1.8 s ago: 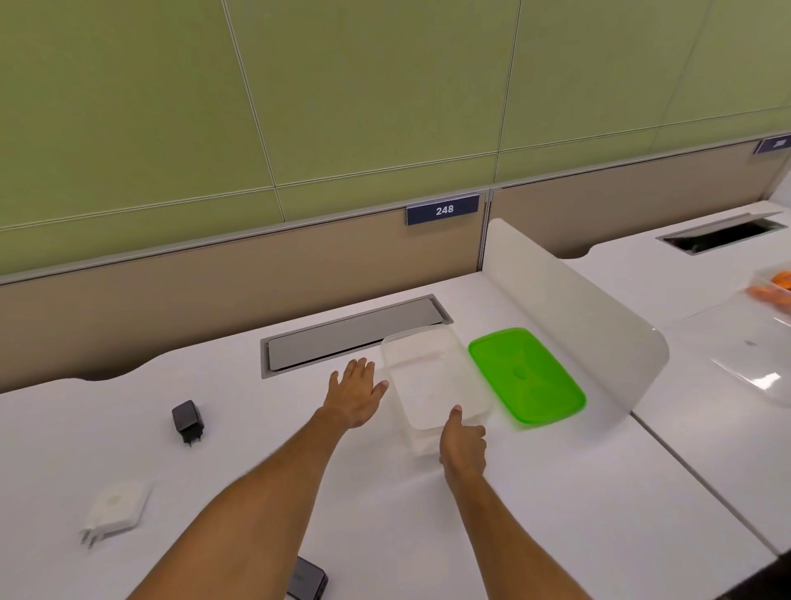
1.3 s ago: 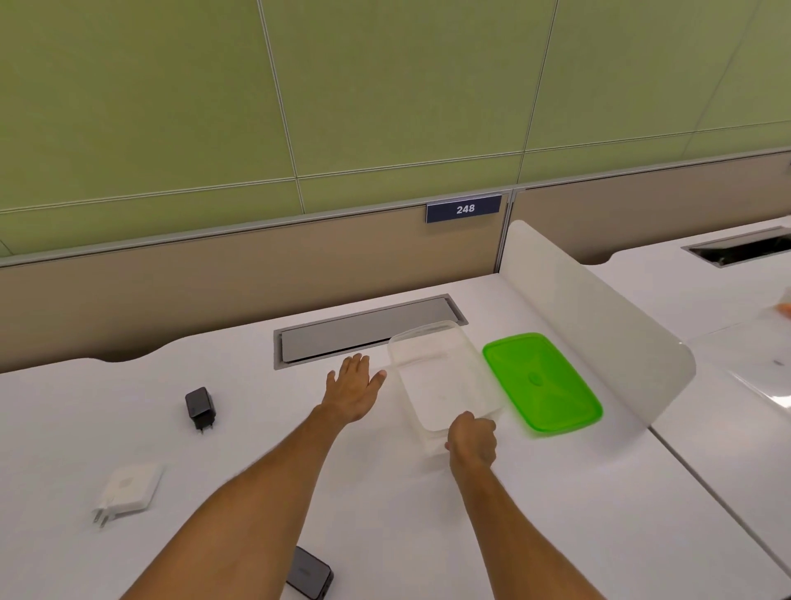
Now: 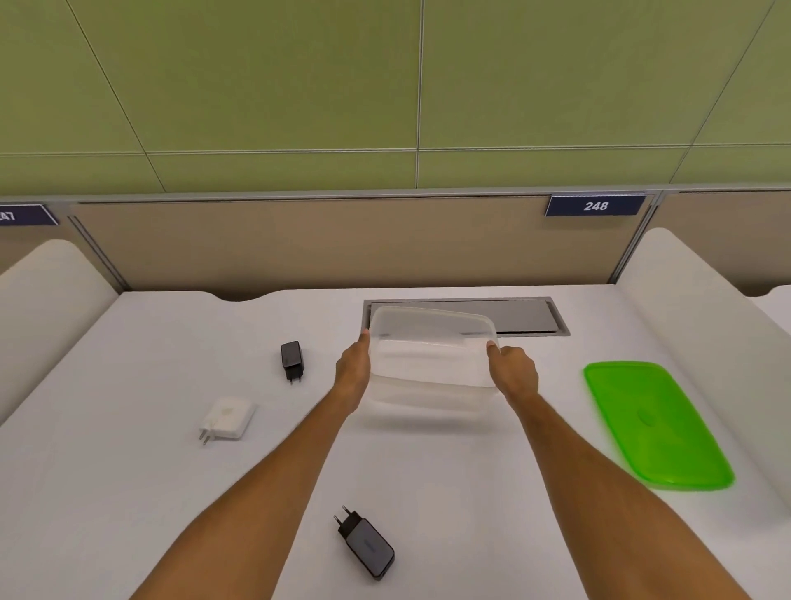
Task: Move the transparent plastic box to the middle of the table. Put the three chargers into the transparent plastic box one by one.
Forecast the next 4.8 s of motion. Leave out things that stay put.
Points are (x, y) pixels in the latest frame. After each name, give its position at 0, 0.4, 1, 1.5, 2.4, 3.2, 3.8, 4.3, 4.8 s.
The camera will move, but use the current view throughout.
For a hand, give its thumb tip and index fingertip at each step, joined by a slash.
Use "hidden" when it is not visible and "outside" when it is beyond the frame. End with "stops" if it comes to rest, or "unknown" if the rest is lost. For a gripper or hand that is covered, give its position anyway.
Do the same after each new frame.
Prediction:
transparent plastic box: (433, 359) (430, 379) stops
large dark gray charger: (367, 544) (367, 544) (367, 544) (367, 544) (365, 540) (390, 366) (406, 394) (399, 396) (399, 394)
left hand: (362, 330)/(368, 343) (358, 355)/(371, 371) (357, 366)/(364, 377) (325, 437)/(313, 416) (324, 464)/(311, 431) stops
right hand: (494, 342)/(494, 365) (486, 353)/(491, 378) (487, 363)/(494, 380) (395, 441)/(405, 438) (346, 551)/(367, 516) (376, 363)/(393, 354) (391, 394)/(405, 378) (381, 385)/(403, 374) (289, 402)/(303, 395)

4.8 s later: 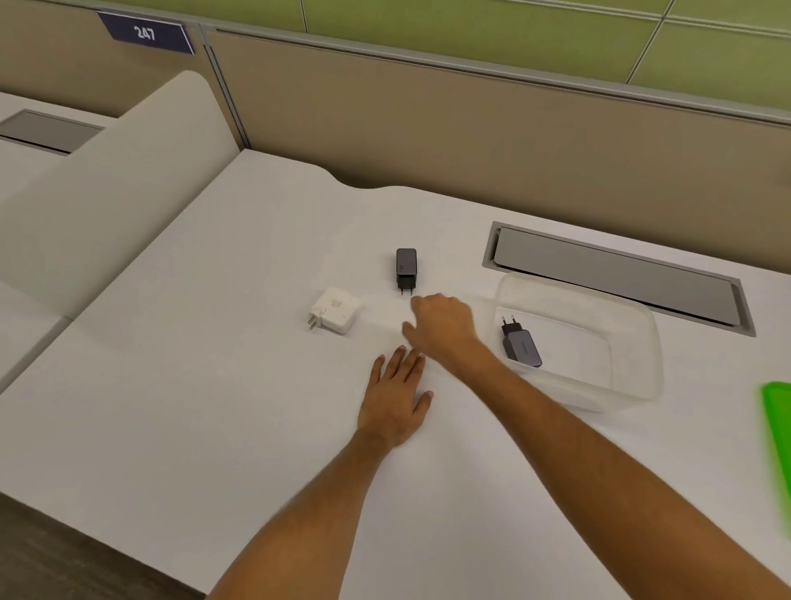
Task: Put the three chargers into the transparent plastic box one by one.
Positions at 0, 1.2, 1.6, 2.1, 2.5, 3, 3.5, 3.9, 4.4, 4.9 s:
white square charger: (335, 309) (333, 310) (357, 320) (444, 277) (572, 297) (589, 360) stops
right hand: (408, 318)/(423, 314) (335, 333)/(350, 298) (351, 344)/(378, 314) (436, 307)/(469, 277) (561, 334)/(597, 302) (602, 375)/(611, 344) (604, 390)/(601, 364) (591, 355)/(596, 332) (483, 293)/(484, 284) (409, 296)/(419, 271)

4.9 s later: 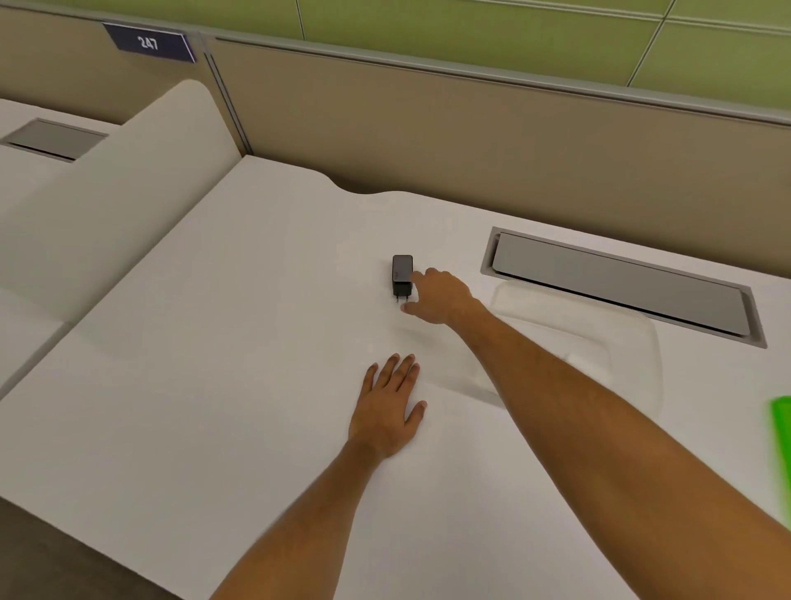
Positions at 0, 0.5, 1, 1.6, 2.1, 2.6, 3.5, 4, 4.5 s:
small dark gray charger: (402, 275) (402, 270) (402, 284) (401, 300) (407, 298) (484, 265) (554, 330) (546, 335) (561, 344)
right hand: (403, 305)/(415, 279) (377, 290)/(389, 265) (405, 302)/(413, 288) (403, 319)/(414, 292) (417, 314)/(418, 294) (500, 285)/(497, 259) (572, 347)/(564, 323) (567, 339)/(558, 317) (656, 348)/(641, 331)

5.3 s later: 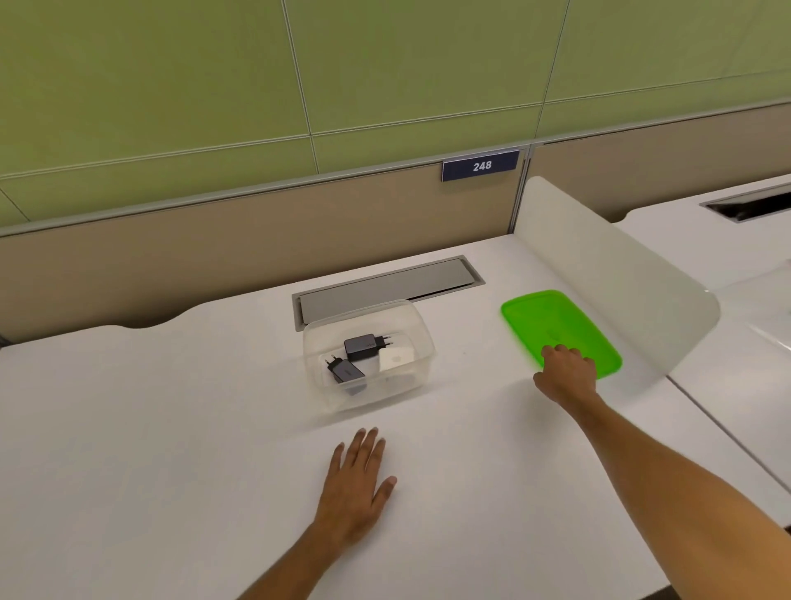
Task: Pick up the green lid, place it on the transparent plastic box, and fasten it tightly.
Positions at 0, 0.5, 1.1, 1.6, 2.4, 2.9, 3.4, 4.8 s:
green plastic lid: (559, 332) (559, 333) (559, 335) (524, 300) (397, 286) (370, 314) (375, 343) (372, 353)
left hand: (390, 483)/(380, 456) (459, 431)/(453, 397) (469, 404)/(461, 370) (458, 366)/(449, 335) (332, 306)/(317, 294) (309, 322)/(295, 309) (318, 340)/(310, 331) (307, 320)/(312, 324)
right hand: (549, 376)/(550, 361) (562, 383)/(562, 376) (567, 384)/(564, 379) (552, 286)/(550, 286) (443, 209)/(436, 214) (409, 258)/(412, 252) (408, 301)/(416, 290) (399, 306)/(408, 297)

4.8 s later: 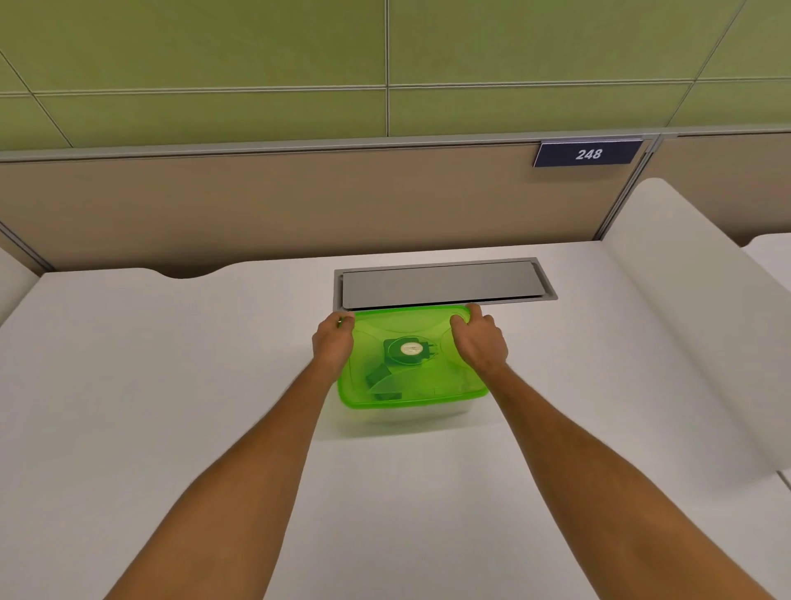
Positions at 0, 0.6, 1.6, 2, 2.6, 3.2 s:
left hand: (348, 313)/(353, 317) (346, 317)/(349, 318) (345, 315)/(349, 316) (342, 316)/(346, 333) (355, 401)/(348, 412) (355, 403)/(348, 412)
right hand: (457, 318)/(469, 306) (460, 299)/(468, 312) (460, 300)/(472, 314) (477, 311)/(481, 344) (479, 375)/(484, 386) (477, 381)/(491, 388)

